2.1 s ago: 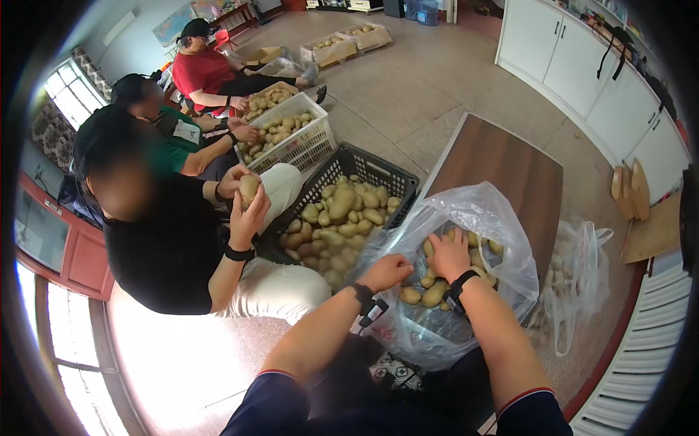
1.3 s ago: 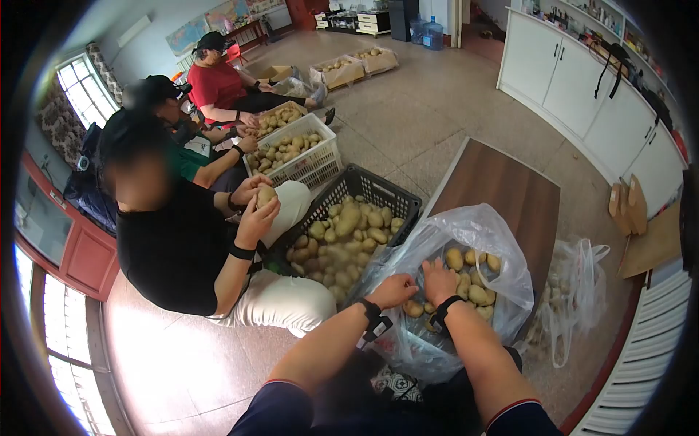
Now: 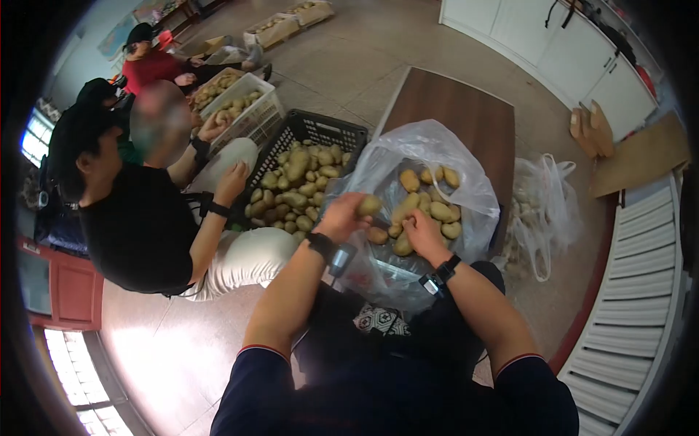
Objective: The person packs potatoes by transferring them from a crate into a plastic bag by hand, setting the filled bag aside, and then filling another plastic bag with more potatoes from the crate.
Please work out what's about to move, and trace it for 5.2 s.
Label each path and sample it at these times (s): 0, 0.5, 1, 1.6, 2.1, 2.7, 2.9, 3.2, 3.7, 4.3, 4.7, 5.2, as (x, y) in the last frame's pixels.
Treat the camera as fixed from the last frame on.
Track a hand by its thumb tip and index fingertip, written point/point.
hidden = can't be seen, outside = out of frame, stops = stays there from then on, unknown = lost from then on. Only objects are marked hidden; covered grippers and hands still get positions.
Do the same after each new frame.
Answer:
oval yellow potato: (369, 205) (316, 195) hidden hidden hidden hidden hidden hidden hidden hidden hidden hidden
long yellow potato: (405, 207) (405, 207) (394, 213) (380, 216) (349, 207) (298, 204) (299, 204) hidden hidden hidden hidden hidden
oblong yellow potato: (404, 243) (404, 243) (404, 243) (404, 243) (404, 243) (409, 236) (407, 236) (407, 236) (407, 232) (400, 229) (374, 223) (318, 201)
left hand: (362, 197)/(366, 197) (323, 200)/(312, 192) (307, 193)/(308, 192) (373, 201)/(369, 202) (356, 185)/(364, 193) (293, 185)/(302, 193) (293, 189)/(301, 197) (294, 197)/(298, 198) (340, 196)/(338, 193) (398, 243)/(395, 214) (383, 213)/(381, 215) (315, 182)/(324, 192)
right hand: (406, 218)/(410, 215) (417, 214)/(409, 197) (406, 211)/(399, 203) (399, 210)/(396, 207) (391, 231)/(394, 216) (397, 255)/(396, 240) (401, 247)/(400, 242) (399, 249)/(398, 244) (404, 235)/(406, 225) (401, 226)/(394, 222) (400, 237)/(401, 232) (416, 229)/(421, 217)

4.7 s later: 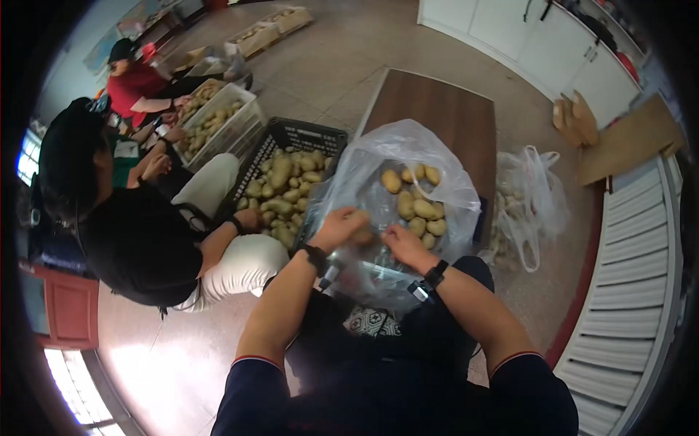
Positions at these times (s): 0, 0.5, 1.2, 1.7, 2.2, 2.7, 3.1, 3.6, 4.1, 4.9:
oblong yellow potato: (358, 225) (303, 207) (275, 210) hidden hidden hidden hidden hidden hidden hidden
oval golden potato: (364, 237) (364, 237) (364, 237) (364, 237) (367, 233) (370, 229) (378, 214) (370, 234) (332, 201) (290, 210)
left hand: (365, 213)/(364, 216) (298, 187)/(307, 197) (276, 199)/(283, 206) (331, 212)/(321, 211) (337, 216)/(332, 216) (332, 215)/(328, 210) (357, 203)/(348, 202) (368, 218)/(372, 224) (320, 192)/(327, 192) (285, 201)/(282, 196)
right hand: (384, 236)/(385, 231) (399, 228)/(404, 215) (375, 247)/(373, 233) (358, 239)/(357, 217) (349, 231)/(345, 218) (378, 232)/(372, 219) (375, 218)/(380, 212) (376, 220)/(374, 222) (378, 255)/(372, 241) (386, 249)/(381, 240)

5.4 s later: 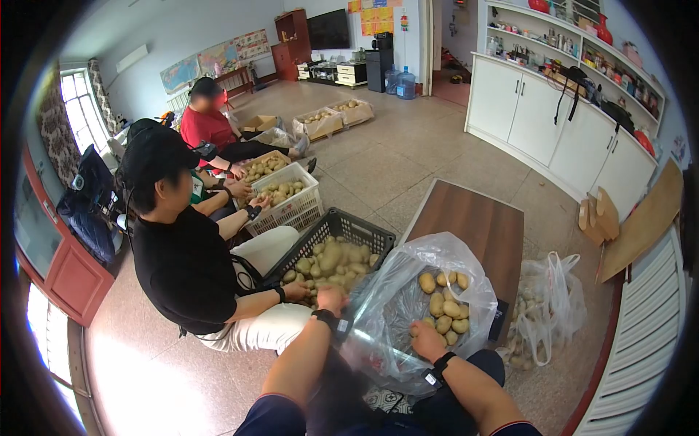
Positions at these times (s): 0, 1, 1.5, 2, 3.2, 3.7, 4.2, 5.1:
small yellow potato: (416, 330) (399, 317) (370, 288) (342, 288) hidden hidden hidden hidden
small yellow potato: (429, 323) (428, 323) (427, 323) (428, 325) (413, 328) (407, 329) (412, 332) (400, 324)
left hand: (339, 284)/(336, 281) (398, 307)/(399, 309) (366, 285)/(369, 282) (347, 287)/(343, 280) (338, 293)/(332, 286) (334, 287)/(336, 282) (357, 284)/(356, 280) (404, 308)/(404, 314)
right hand: (414, 336)/(413, 324) (412, 321)/(415, 313) (425, 329)/(434, 315) (429, 334)/(438, 318) (417, 337)/(410, 324) (412, 335)/(405, 325) (412, 338)/(405, 330) (404, 318)/(402, 315)

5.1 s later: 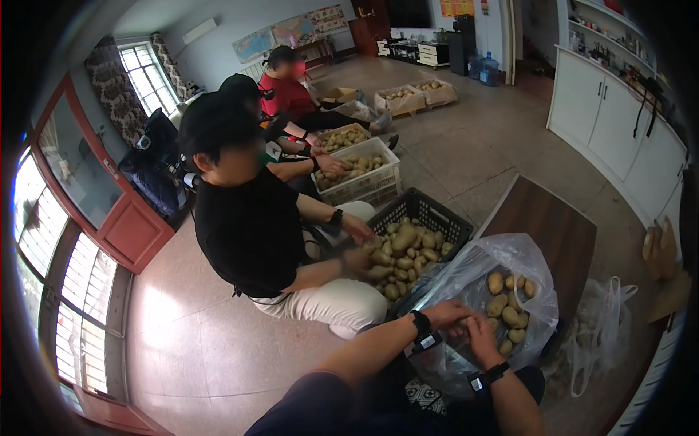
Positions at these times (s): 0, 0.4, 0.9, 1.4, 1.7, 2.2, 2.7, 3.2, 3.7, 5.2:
small yellow potato: (463, 323) (457, 299) (420, 274) hidden hidden hidden hidden hidden hidden hidden
small yellow potato: hidden hidden (489, 327) (485, 339) (481, 342) (472, 334) (472, 323) (469, 315) (438, 272) hidden
oval yellow potato: hidden hidden hidden (484, 318) (484, 318) (484, 318) (484, 318) (484, 318) (484, 318) (474, 330)
left hand: (471, 307)/(469, 312) (460, 287)/(462, 291) (418, 266)/(418, 260) (402, 265)/(403, 260) (402, 266)/(399, 262) (397, 269)/(394, 260) (459, 288)/(459, 289) (474, 312)/(474, 313) (441, 267)/(443, 265) (426, 267)/(427, 265)
right hand: (469, 318)/(466, 314) (472, 331)/(482, 320) (476, 344)/(493, 325) (473, 348)/(484, 334) (472, 348)/(477, 340) (465, 342)/(468, 333) (475, 321)/(473, 314) (477, 320)/(475, 307) (480, 326)/(484, 313) (471, 334)/(476, 323)

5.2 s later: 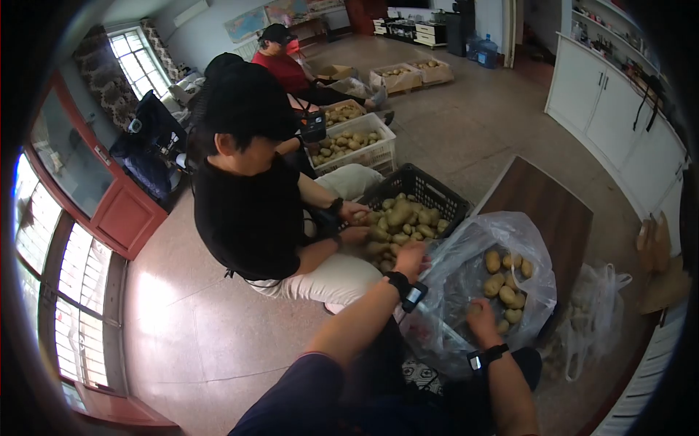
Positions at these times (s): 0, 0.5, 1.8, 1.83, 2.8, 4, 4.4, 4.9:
oval yellow potato: (476, 307) (475, 305) (429, 255) (428, 255) hidden hidden hidden hidden
pale yellow potato: hidden hidden (492, 302) (492, 303) (475, 309) (457, 284) (447, 269) (427, 256)
left hand: (423, 243)/(425, 241) (470, 287)/(468, 283) (411, 242)/(415, 241) (409, 242)/(412, 241) (400, 245)/(401, 245) (462, 273)/(462, 276) (450, 259)/(451, 261) (427, 244)/(429, 247)
right hand: (468, 313)/(473, 301) (479, 293)/(468, 298) (491, 308)/(497, 298) (490, 309)/(496, 299) (470, 308)/(476, 299) (508, 291)/(515, 286) (525, 288)/(533, 283) (520, 291)/(533, 284)

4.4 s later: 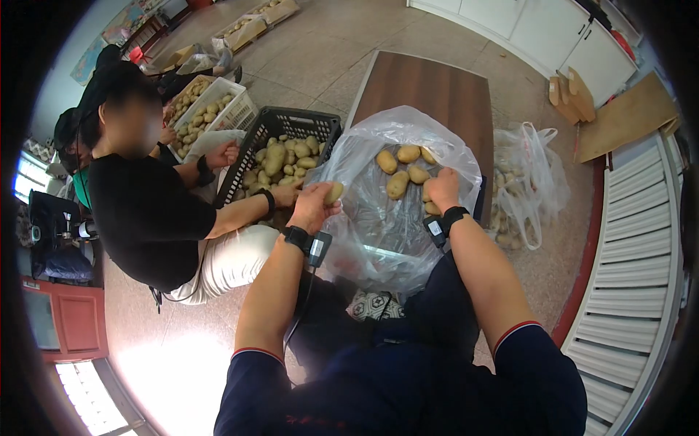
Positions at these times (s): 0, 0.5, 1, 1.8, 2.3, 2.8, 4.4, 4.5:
pale yellow potato: (333, 193) (309, 189) (298, 193) (284, 199) hidden hidden hidden hidden
round yellow potato: (433, 207) (433, 207) (416, 209) (388, 213) (384, 214) (366, 224) hidden hidden
left hand: (330, 181)/(335, 182) (302, 177)/(308, 178) (290, 183)/(295, 183) (281, 197)/(284, 193) (296, 187)/(297, 186) (357, 200)/(356, 203) (296, 199)/(292, 199) (281, 188)/(286, 185)
right hand: (435, 175)/(442, 167) (430, 180)/(443, 168) (405, 196)/(420, 183) (392, 219)/(395, 201) (388, 221)/(388, 203) (368, 222)/(367, 219) (405, 204)/(411, 193) (407, 201)/(414, 191)

